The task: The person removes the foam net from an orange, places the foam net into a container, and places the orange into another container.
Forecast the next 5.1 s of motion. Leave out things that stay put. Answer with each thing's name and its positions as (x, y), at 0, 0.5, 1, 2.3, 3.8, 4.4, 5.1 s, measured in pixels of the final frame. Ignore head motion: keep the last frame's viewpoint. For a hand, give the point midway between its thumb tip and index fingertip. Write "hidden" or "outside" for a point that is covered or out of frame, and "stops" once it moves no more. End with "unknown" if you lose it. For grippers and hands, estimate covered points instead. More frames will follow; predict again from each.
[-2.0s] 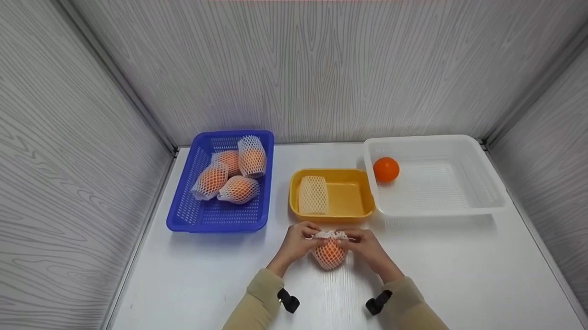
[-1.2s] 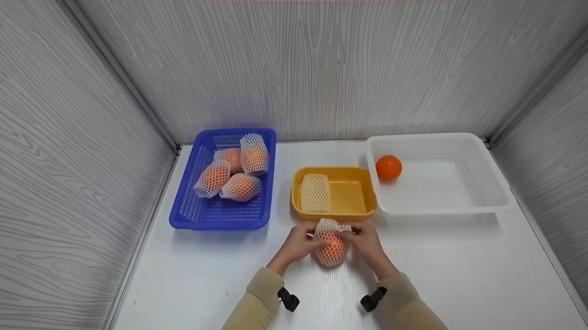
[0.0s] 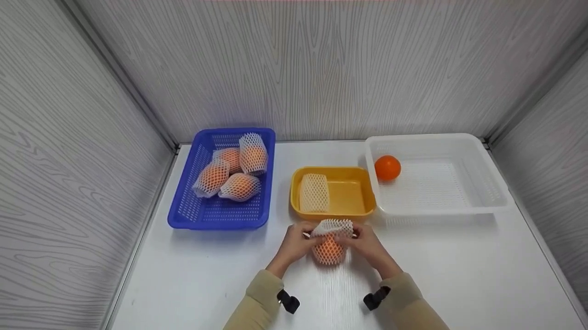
orange: (329, 250) (328, 249) (329, 248) (333, 251) (348, 251) stops
white foam net: (331, 241) (329, 239) (330, 236) (328, 223) (339, 188) (352, 192) (352, 192)
left hand: (321, 229) (320, 231) (320, 228) (319, 221) (324, 185) (330, 187) (335, 192)
right hand: (331, 229) (330, 229) (331, 227) (329, 235) (344, 243) (345, 242) (346, 239)

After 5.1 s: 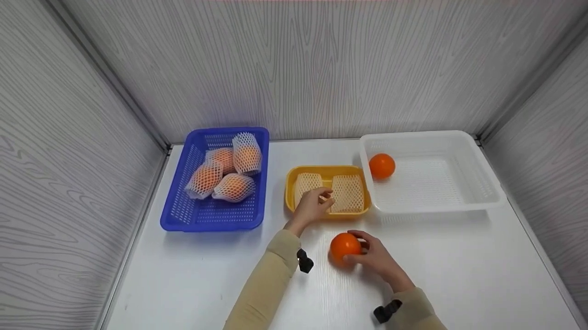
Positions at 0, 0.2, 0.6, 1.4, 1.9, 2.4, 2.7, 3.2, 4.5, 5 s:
orange: (345, 248) (349, 245) (364, 234) (403, 195) (416, 178) (420, 166) (422, 160) (420, 158) (411, 179) (408, 168)
left hand: (330, 192) (329, 192) (333, 195) (353, 202) (368, 208) (373, 209) (373, 210) (372, 212) (368, 217) (367, 217)
right hand: (342, 238) (345, 235) (359, 223) (401, 185) (414, 168) (420, 156) (421, 145) (419, 144) (408, 165) (409, 163)

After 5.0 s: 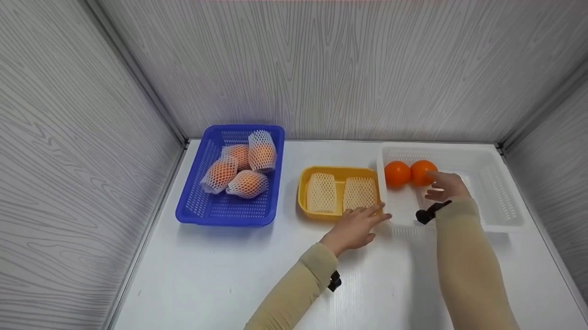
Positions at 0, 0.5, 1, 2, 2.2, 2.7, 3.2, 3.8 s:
left hand: (380, 221) (382, 222) (359, 217) (287, 200) (275, 196) (254, 183) (245, 175) (247, 166)
right hand: (426, 169) (429, 157) (409, 157) (362, 179) (350, 184) (319, 201) (296, 211) (275, 213)

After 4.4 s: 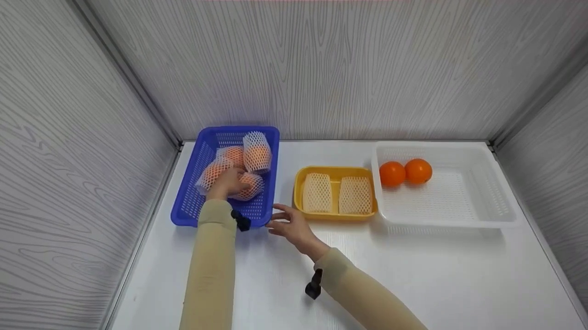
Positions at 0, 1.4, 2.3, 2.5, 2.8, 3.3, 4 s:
orange: (244, 186) (245, 193) (262, 180) (268, 182) (283, 191) (310, 206) (332, 226)
white foam net: (246, 186) (246, 194) (261, 182) (269, 184) (284, 191) (311, 205) (332, 228)
left hand: (243, 174) (245, 187) (263, 174) (272, 177) (284, 186) (308, 201) (323, 217)
right hand: (266, 210) (270, 210) (280, 205) (293, 200) (311, 197) (320, 202) (338, 217)

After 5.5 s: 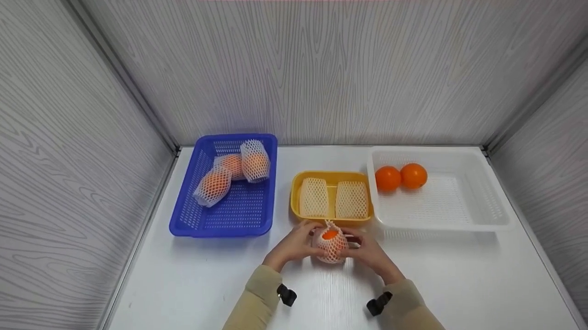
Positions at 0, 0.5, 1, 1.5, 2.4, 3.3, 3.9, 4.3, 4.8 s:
orange: (330, 245) (329, 244) (330, 247) (330, 252) (327, 257) stops

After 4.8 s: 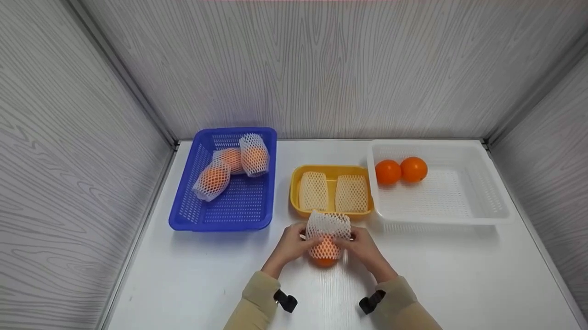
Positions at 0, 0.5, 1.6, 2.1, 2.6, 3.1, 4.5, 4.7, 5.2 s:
orange: (324, 252) (324, 251) (328, 257) (329, 257) (328, 257) (328, 256) (351, 240) (360, 235) (380, 221)
white foam net: (327, 235) (327, 233) (320, 191) (318, 187) stops
left hand: (318, 229) (315, 228) (308, 189) (306, 182) (306, 181) (314, 194) (325, 198) (328, 200) (342, 207)
right hand: (329, 230) (326, 228) (323, 246) (323, 247) (324, 247) (324, 246) (345, 230) (354, 225) (376, 209)

